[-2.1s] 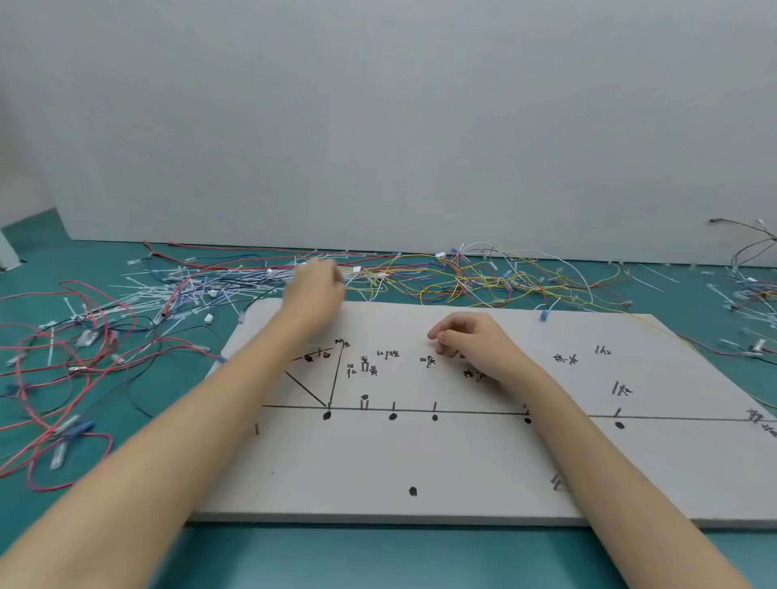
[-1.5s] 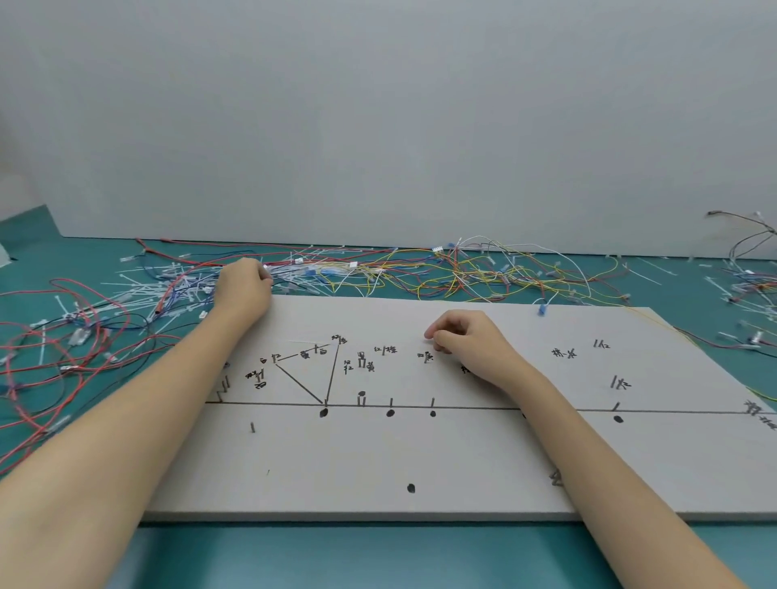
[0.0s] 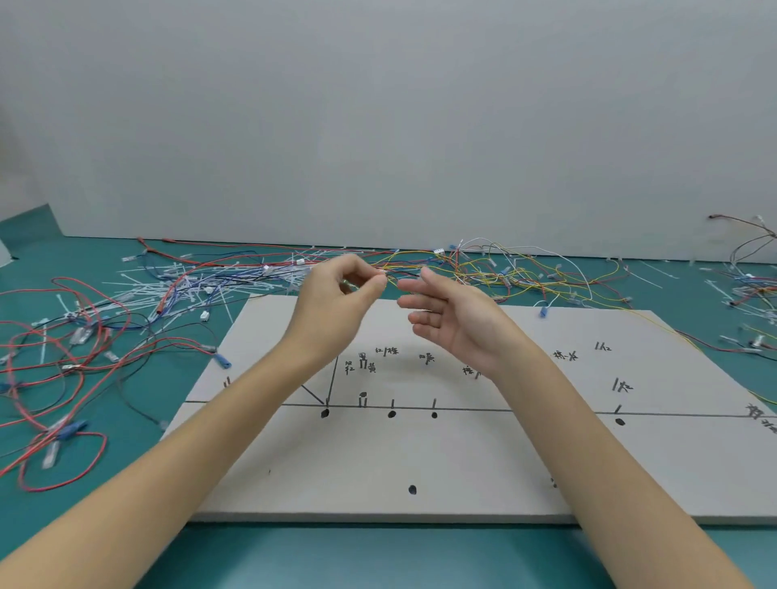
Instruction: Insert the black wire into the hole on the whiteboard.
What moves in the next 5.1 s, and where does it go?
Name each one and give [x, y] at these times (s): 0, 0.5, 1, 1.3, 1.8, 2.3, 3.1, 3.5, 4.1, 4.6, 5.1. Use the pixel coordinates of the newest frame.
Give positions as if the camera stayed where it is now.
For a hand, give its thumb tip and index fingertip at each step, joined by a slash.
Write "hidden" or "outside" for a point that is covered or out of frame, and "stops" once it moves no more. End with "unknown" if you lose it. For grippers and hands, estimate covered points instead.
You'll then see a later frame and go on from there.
short black wire with clear connectors: [374, 277] [391, 313] [364, 365] [364, 393] [368, 400] [367, 400] [371, 422] [369, 425] [370, 425] [369, 422] [382, 420]
left hand: [382, 274]/[383, 282] [385, 315]/[387, 320] [359, 367]/[364, 377] [358, 393]/[364, 408] [363, 398]/[368, 413] [360, 403]/[346, 420] [389, 378]/[377, 366] [380, 389]/[362, 398] [368, 408]/[364, 403] [365, 402]/[362, 403] [377, 398]/[372, 400]
right hand: [420, 270]/[397, 288] [407, 281]/[402, 288] [374, 315]/[382, 319] [350, 341]/[358, 344] [354, 342]/[361, 354] [352, 349]/[360, 354] [365, 357]/[364, 357] [385, 317]/[383, 325] [420, 344]/[431, 347] [432, 350]/[410, 339] [440, 349]/[426, 337]

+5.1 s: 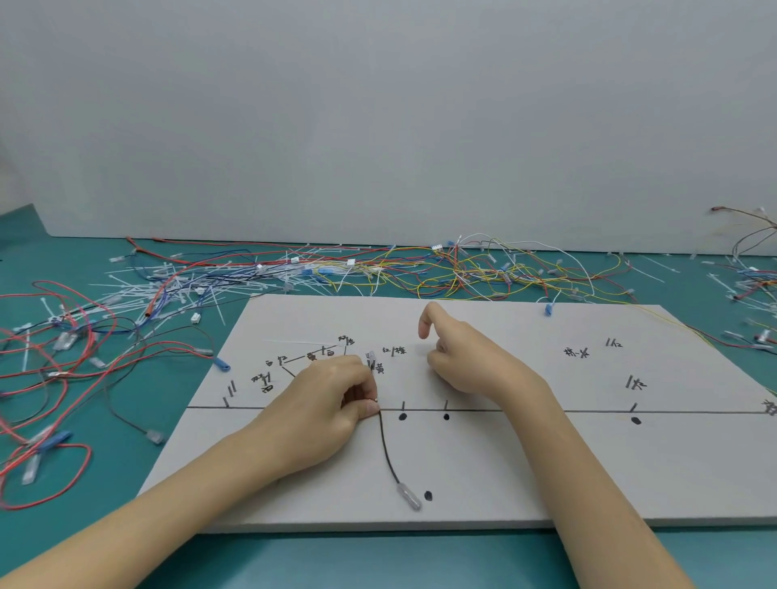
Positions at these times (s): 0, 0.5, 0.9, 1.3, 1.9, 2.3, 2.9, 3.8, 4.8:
short black wire with clear connectors: [381, 425] [419, 413] [422, 421] [423, 419] [417, 425] [437, 400] [425, 412] [413, 419] [413, 415]
left hand: [375, 402]/[370, 404] [411, 397]/[434, 389] [425, 405]/[429, 413] [413, 426]/[433, 420] [416, 428]/[426, 432] [431, 398]/[434, 403] [420, 407]/[424, 412] [418, 431]/[420, 432] [186, 311]/[201, 301]
right hand: [440, 350]/[425, 338] [469, 341]/[454, 332] [469, 341]/[448, 338] [453, 336]/[448, 330] [453, 333]/[435, 337] [447, 345]/[430, 352] [448, 346]/[428, 351] [443, 346]/[429, 351] [396, 377]/[394, 371]

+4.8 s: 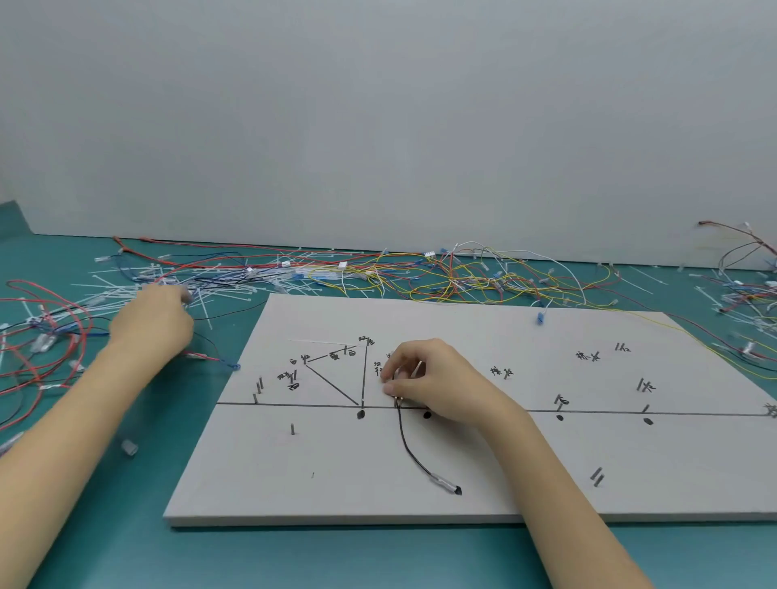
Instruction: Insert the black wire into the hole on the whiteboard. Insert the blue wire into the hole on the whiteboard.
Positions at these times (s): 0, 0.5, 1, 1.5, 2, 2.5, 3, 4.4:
blue double wire: hidden [206, 292] [258, 299] [260, 301] [304, 308] [281, 277] [350, 398] [323, 392]
left hand: [171, 314]/[187, 303] [203, 293]/[210, 293] [324, 308]/[333, 294] [355, 343]/[351, 323] [314, 314]/[322, 318] [295, 273]/[301, 288] [310, 366]/[341, 333] [349, 355]/[351, 364]
right hand: [384, 386]/[383, 379] [385, 383]/[381, 381] [379, 345]/[371, 330] [357, 345]/[346, 326] [369, 347]/[350, 335] [427, 296]/[422, 290] [417, 290]/[402, 318] [374, 336]/[371, 323]

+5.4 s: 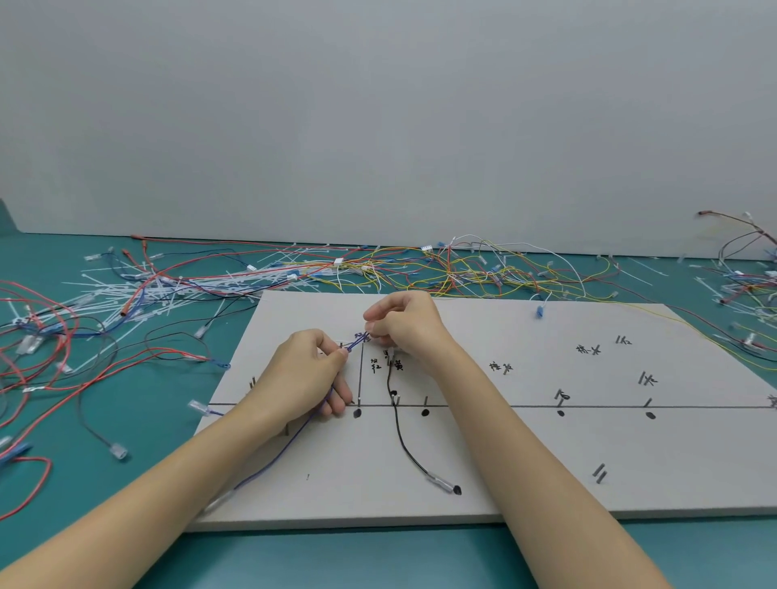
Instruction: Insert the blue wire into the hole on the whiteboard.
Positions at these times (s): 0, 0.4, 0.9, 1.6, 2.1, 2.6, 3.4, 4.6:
blue double wire: [324, 398] [321, 404] [343, 369] [365, 371] [355, 403] [350, 399] [347, 399] [364, 399]
left hand: [341, 347]/[340, 359] [341, 354]/[340, 366] [339, 361]/[345, 372] [360, 397]/[350, 410] [339, 399]/[327, 403] [293, 367]/[293, 370] [285, 372]/[284, 375] [369, 405]/[350, 405]

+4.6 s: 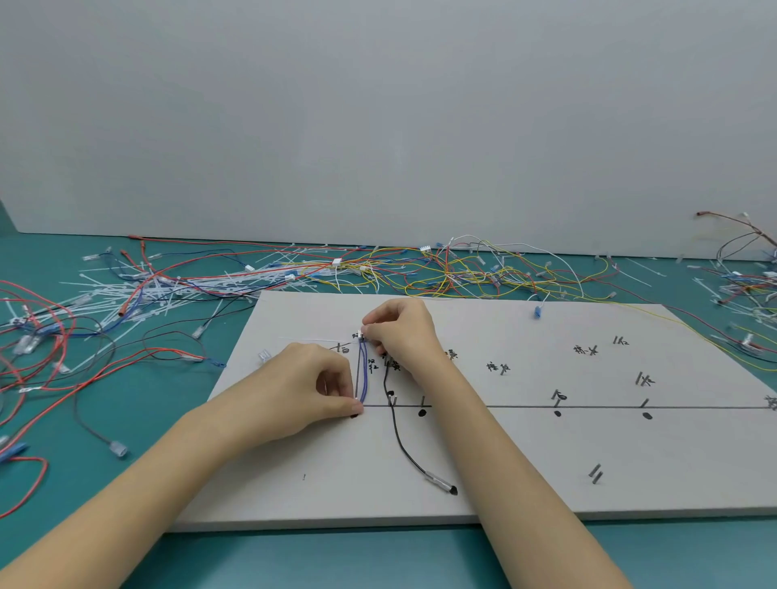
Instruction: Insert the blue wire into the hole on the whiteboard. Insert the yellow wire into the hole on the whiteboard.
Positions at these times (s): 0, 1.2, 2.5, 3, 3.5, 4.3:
blue double wire: [362, 400] [344, 407] stops
yellow and white wire with blue connectors: hidden [353, 272] [359, 273] [323, 249] [255, 190] [299, 266]
red and black wire with white connector: hidden [254, 270] [254, 270] [271, 252] [287, 233] [318, 252]
left hand: [366, 406]/[347, 406] [321, 285]/[343, 279] [346, 278]/[352, 274] [292, 233]/[294, 237] [212, 202]/[215, 196] [328, 177]/[336, 185]
right hand: [364, 332]/[364, 327] [374, 326]/[363, 324] [362, 324]/[343, 284] [382, 310]/[375, 310] [378, 316]/[382, 290] [352, 280]/[354, 256]

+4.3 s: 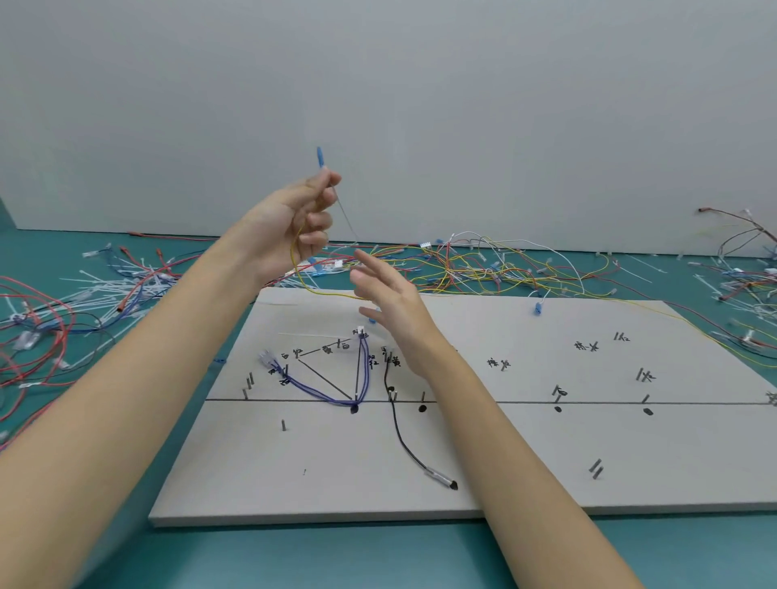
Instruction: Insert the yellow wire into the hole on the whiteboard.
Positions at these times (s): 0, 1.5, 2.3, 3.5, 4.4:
yellow and white wire with blue connectors: [299, 261] [411, 275] [393, 283] [420, 280] [419, 290]
red and black wire with white connector: [318, 247] [287, 227] [221, 249] stops
left hand: [328, 172]/[336, 180] [270, 230]/[284, 227] [342, 222]/[368, 267] [363, 269]/[395, 317] [364, 340]/[376, 338]
right hand: [352, 276]/[354, 251] [425, 257]/[392, 266] [401, 255]/[385, 296] [438, 265]/[414, 293] [443, 270]/[420, 291]

